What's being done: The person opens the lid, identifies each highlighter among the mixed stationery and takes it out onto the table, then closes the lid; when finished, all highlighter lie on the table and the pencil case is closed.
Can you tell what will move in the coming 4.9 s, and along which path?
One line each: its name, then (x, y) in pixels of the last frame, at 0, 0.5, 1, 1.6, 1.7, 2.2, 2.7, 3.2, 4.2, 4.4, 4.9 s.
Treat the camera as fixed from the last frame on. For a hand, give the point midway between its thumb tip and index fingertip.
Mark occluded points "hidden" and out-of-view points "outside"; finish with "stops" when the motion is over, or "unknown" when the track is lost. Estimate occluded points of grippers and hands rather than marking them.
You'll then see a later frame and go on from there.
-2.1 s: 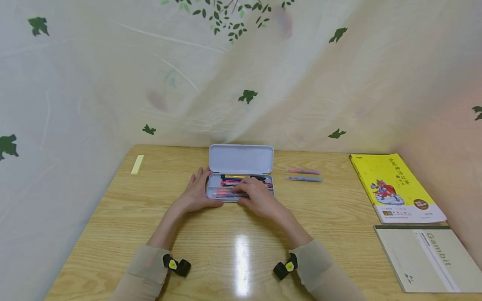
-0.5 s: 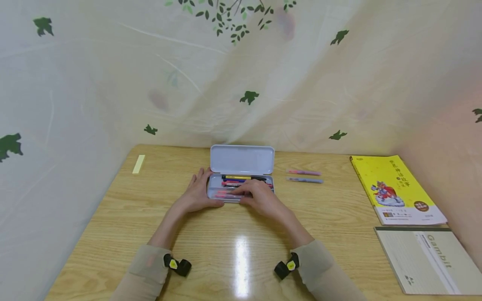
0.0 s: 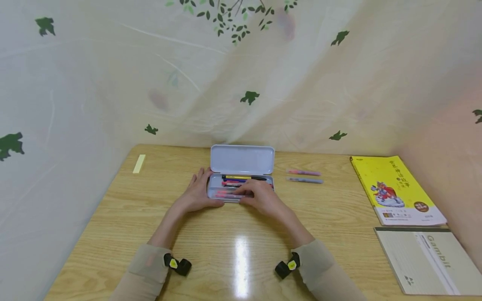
pink and purple highlighter: (233, 193) (236, 192) (270, 187) (300, 185) (302, 185) (305, 186) stops
right hand: (237, 198) (242, 194) (277, 189) (305, 185) (308, 185) (313, 186) stops

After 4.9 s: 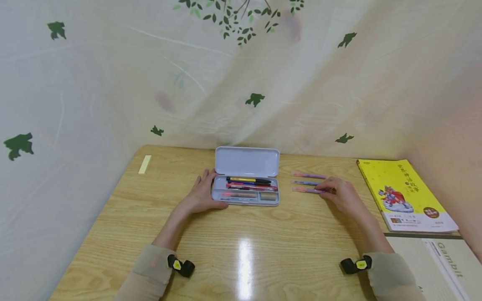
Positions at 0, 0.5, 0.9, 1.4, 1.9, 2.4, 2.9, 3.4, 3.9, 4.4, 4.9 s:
right hand: (319, 192) (319, 192) (316, 187) (282, 179) (250, 183) (244, 194) (244, 198) stops

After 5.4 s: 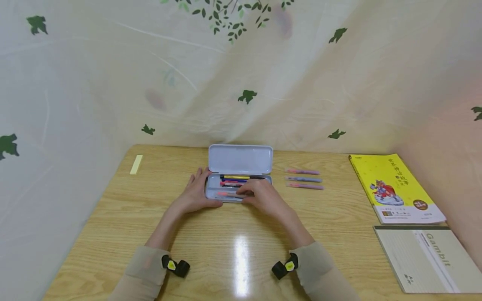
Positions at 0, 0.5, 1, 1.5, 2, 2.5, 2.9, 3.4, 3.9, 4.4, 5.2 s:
orange and brown highlighter: (234, 194) (238, 192) (271, 189) (296, 189) (303, 191) (305, 191) stops
right hand: (240, 197) (244, 192) (280, 190) (303, 189) (313, 191) (315, 191) stops

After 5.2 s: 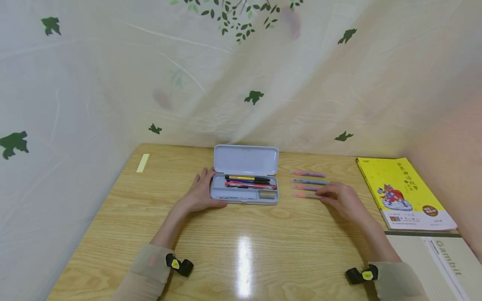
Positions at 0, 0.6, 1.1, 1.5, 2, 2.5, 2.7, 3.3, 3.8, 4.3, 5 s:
right hand: (320, 197) (319, 197) (297, 184) (270, 179) (246, 182) (239, 191) (239, 193) (238, 197) stops

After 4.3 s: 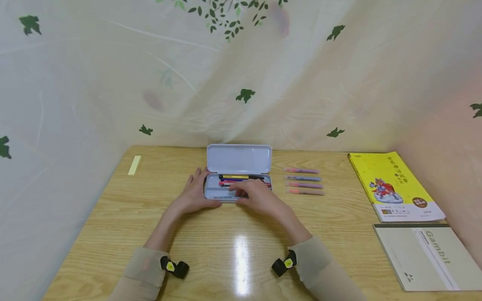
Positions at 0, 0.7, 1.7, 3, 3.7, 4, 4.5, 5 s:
light blue highlighter: (231, 197) (232, 198) (233, 197) (250, 194) (291, 194) (302, 196) (306, 197) (306, 198)
right hand: (233, 197) (234, 198) (235, 198) (254, 195) (297, 194) (307, 196) (311, 197) (312, 198)

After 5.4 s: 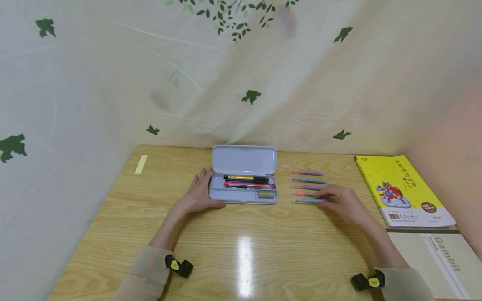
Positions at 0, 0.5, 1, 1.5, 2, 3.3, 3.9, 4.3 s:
right hand: (317, 200) (317, 201) (316, 201) (317, 202) (317, 201) (306, 179) (292, 150) (281, 145)

